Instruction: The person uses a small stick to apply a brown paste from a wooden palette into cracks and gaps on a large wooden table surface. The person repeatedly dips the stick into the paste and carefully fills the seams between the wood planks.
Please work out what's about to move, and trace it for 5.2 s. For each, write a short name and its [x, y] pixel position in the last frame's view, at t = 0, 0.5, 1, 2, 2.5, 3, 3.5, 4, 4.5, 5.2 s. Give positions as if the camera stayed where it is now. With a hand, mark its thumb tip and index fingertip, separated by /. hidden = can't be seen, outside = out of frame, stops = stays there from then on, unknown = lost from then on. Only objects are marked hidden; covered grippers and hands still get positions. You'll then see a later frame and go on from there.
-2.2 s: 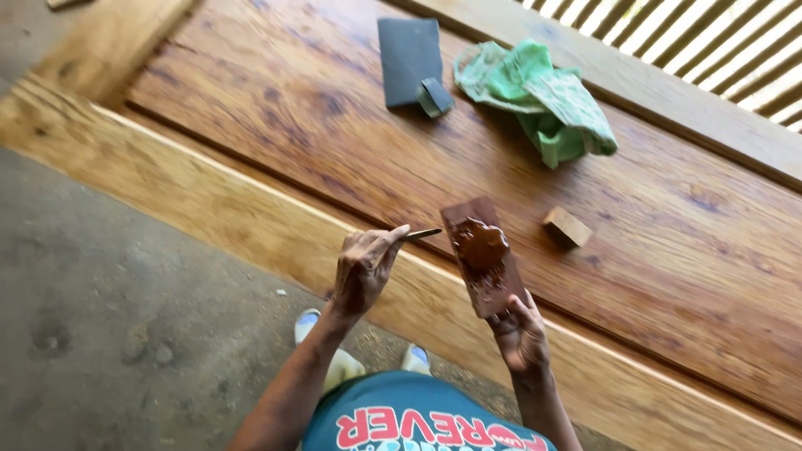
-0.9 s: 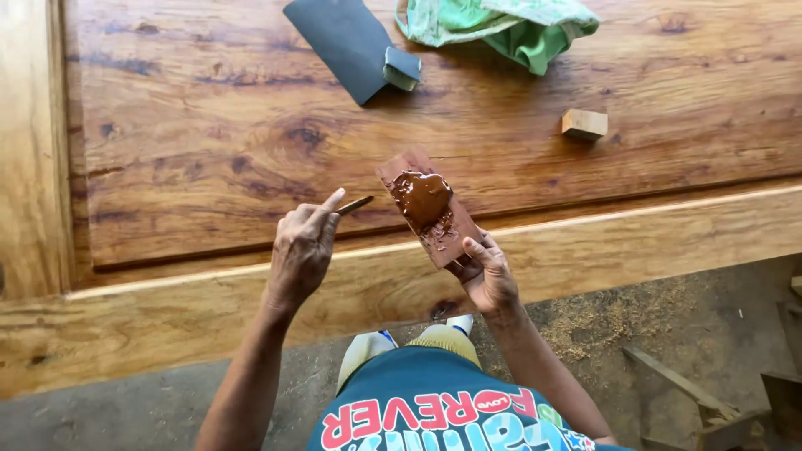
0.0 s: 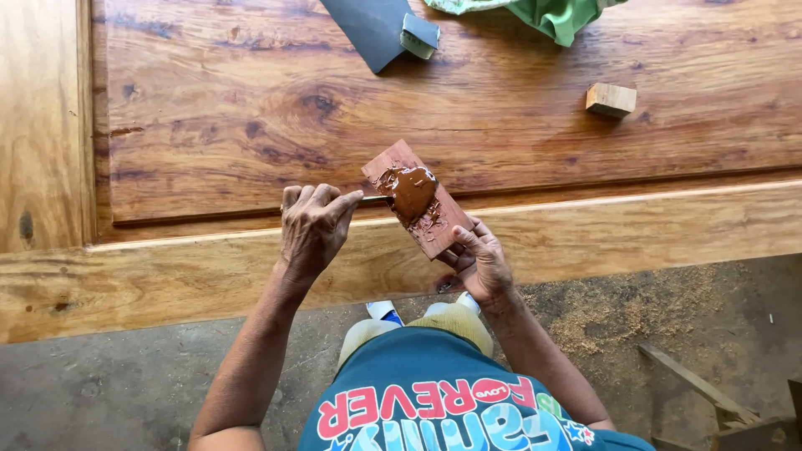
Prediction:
small thin wooden stick: [355, 200] [367, 219] [305, 122] [314, 120] [313, 120] [319, 124] [312, 116] stops
reddish wooden palette with brown paste: [417, 199] [419, 204] [451, 213] [461, 218] stops
left hand: [356, 198]/[360, 196] [362, 224]/[369, 213] [306, 125]/[307, 115] [311, 122]/[313, 117] [312, 126]/[311, 122] [319, 128]/[322, 122] [312, 124]/[312, 117] [311, 121]/[314, 114] [314, 120]/[316, 114] [308, 116]/[311, 110]
right hand: [458, 229]/[460, 219] [460, 234]/[458, 222] [486, 245]/[486, 231] [498, 259]/[492, 241] stops

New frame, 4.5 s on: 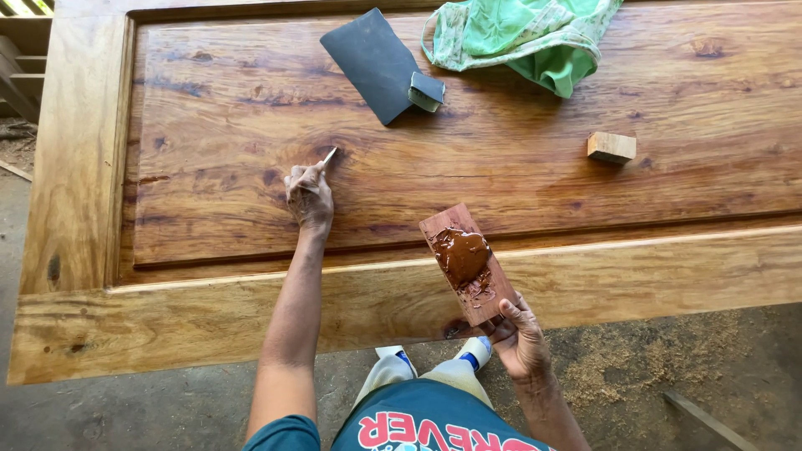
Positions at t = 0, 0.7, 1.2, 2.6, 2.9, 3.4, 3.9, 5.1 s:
small thin wooden stick: [320, 167] [315, 166] [317, 168] [319, 168] [316, 169] [314, 166] [346, 188] [387, 203]
reddish wooden palette with brown paste: [467, 264] [467, 265] [467, 265] [470, 264] [474, 264] [475, 264] [479, 261] [554, 233]
left hand: [321, 173]/[322, 167] [315, 170]/[317, 164] [318, 171]/[320, 167] [317, 171]/[321, 164] [316, 172]/[316, 165] [313, 171]/[314, 163] [343, 193]/[343, 187] [389, 205]/[388, 199]
right hand: [506, 307]/[500, 286] [506, 307]/[500, 286] [506, 307]/[498, 286] [508, 308]/[500, 286] [510, 308]/[503, 286] [511, 309]/[504, 289] [516, 303]/[507, 281] [601, 263]/[591, 246]

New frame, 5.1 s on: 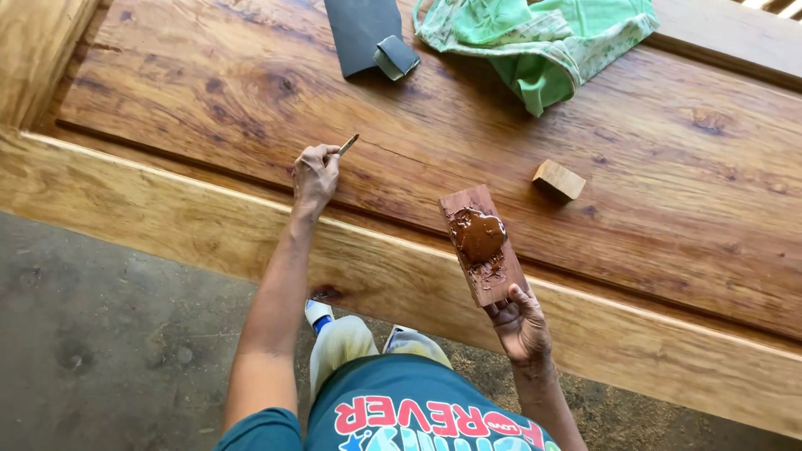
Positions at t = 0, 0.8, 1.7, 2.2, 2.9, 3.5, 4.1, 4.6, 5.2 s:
small thin wooden stick: [336, 154] [328, 152] [353, 144] [352, 144] [341, 143] [344, 141] [342, 143] [336, 141] [343, 167]
reddish wooden palette with brown paste: [482, 244] [485, 248] [456, 269] [455, 265] [452, 263] [452, 259] [447, 255] [444, 253] [425, 233]
left hand: [337, 157]/[339, 151] [344, 153]/[350, 147] [374, 154]/[375, 151] [369, 153]/[370, 150] [361, 152]/[363, 148] [363, 153]/[364, 149] [361, 153]/[363, 150] [355, 150]/[357, 147] [367, 175]/[366, 173]
right hand: [513, 290]/[513, 271] [514, 292]/[515, 273] [464, 319]/[474, 303] [464, 317]/[475, 301] [463, 315]/[473, 298] [463, 313]/[473, 295] [458, 309]/[468, 291] [457, 306]/[466, 289] [441, 282]/[449, 270]

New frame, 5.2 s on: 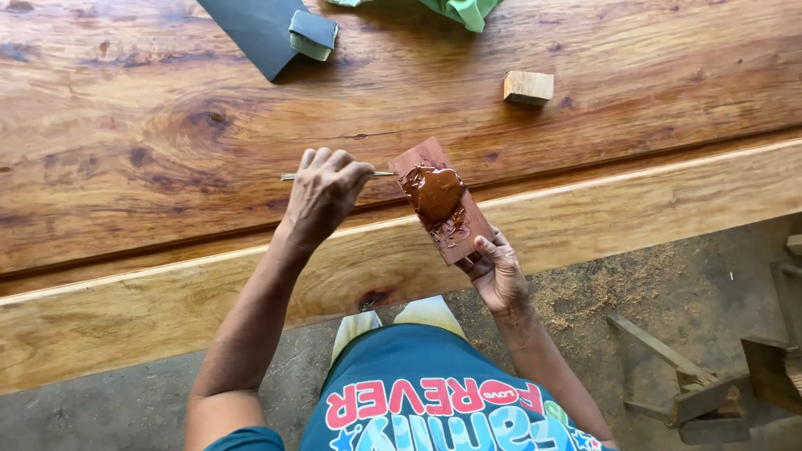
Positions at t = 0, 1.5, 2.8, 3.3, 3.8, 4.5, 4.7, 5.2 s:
small thin wooden stick: [340, 175] [338, 165] [348, 132] [348, 134] [338, 138] [343, 137] [339, 139] [328, 141]
reddish wooden palette with brown paste: [442, 200] [478, 194] [493, 211] stops
left hand: [368, 172]/[367, 171] [341, 162]/[345, 162] [370, 133]/[372, 133] [371, 135]/[372, 134] [365, 137]/[365, 137] [367, 138]/[370, 137] [365, 141]/[366, 139] [353, 144]/[354, 141]
right hand: [481, 242]/[481, 227] [509, 232]/[507, 213] [524, 253]/[524, 235] [523, 253]/[522, 235] [523, 252]/[523, 234] stops

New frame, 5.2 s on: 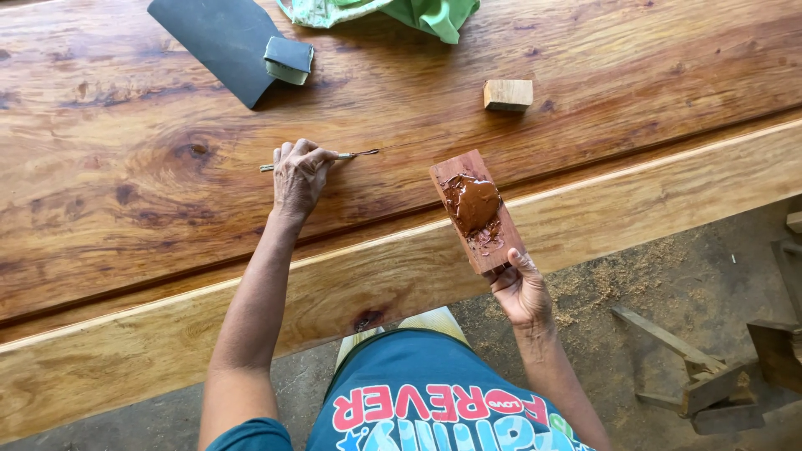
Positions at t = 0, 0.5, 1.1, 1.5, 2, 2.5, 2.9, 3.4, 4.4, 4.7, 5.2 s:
small thin wooden stick: [309, 162] [315, 160] [311, 160] [325, 157] [316, 161] [309, 161] [306, 163] [306, 161] [318, 158] [306, 159] [342, 180]
left hand: [335, 162]/[335, 159] [341, 158]/[343, 157] [337, 158]/[339, 156] [351, 156]/[353, 154] [342, 158]/[344, 156] [334, 159]/[335, 157] [331, 161]/[332, 158] [332, 159]/[333, 157] [344, 156]/[345, 155] [331, 156]/[333, 155] [358, 164]/[363, 160]

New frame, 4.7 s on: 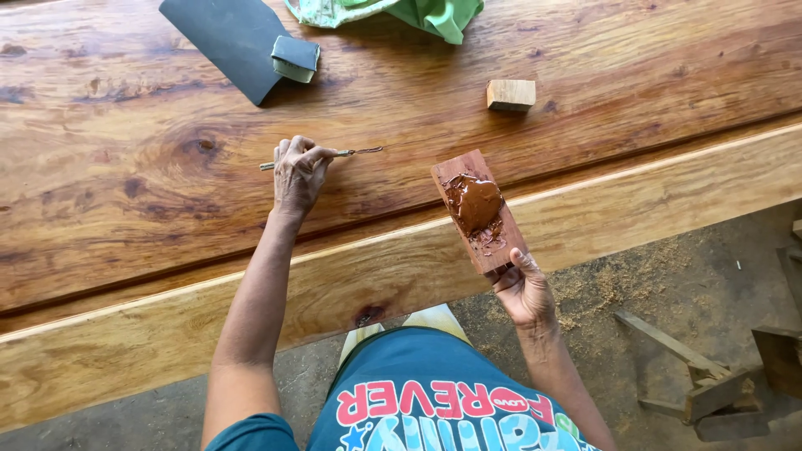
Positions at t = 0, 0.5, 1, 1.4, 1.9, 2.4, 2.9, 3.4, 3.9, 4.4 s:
small thin wooden stick: [308, 159] [342, 180] [358, 182] [355, 187] [350, 188] [332, 191] [335, 192] [331, 191] [331, 194] [323, 197]
reddish wooden palette with brown paste: [479, 212] [481, 206] [477, 176] [467, 166] stops
left hand: [333, 156]/[335, 155] [359, 165]/[364, 161] [369, 167]/[374, 158] [366, 169]/[370, 160] [361, 166]/[364, 161] [341, 170]/[344, 162] [346, 171]/[348, 165] [341, 173]/[343, 164] [340, 174]/[343, 166] [333, 177]/[335, 167]
right hand: [517, 252]/[513, 233] [518, 243]/[514, 223] [516, 209]/[509, 190] [512, 192]/[501, 175] [510, 186]/[500, 169] stops

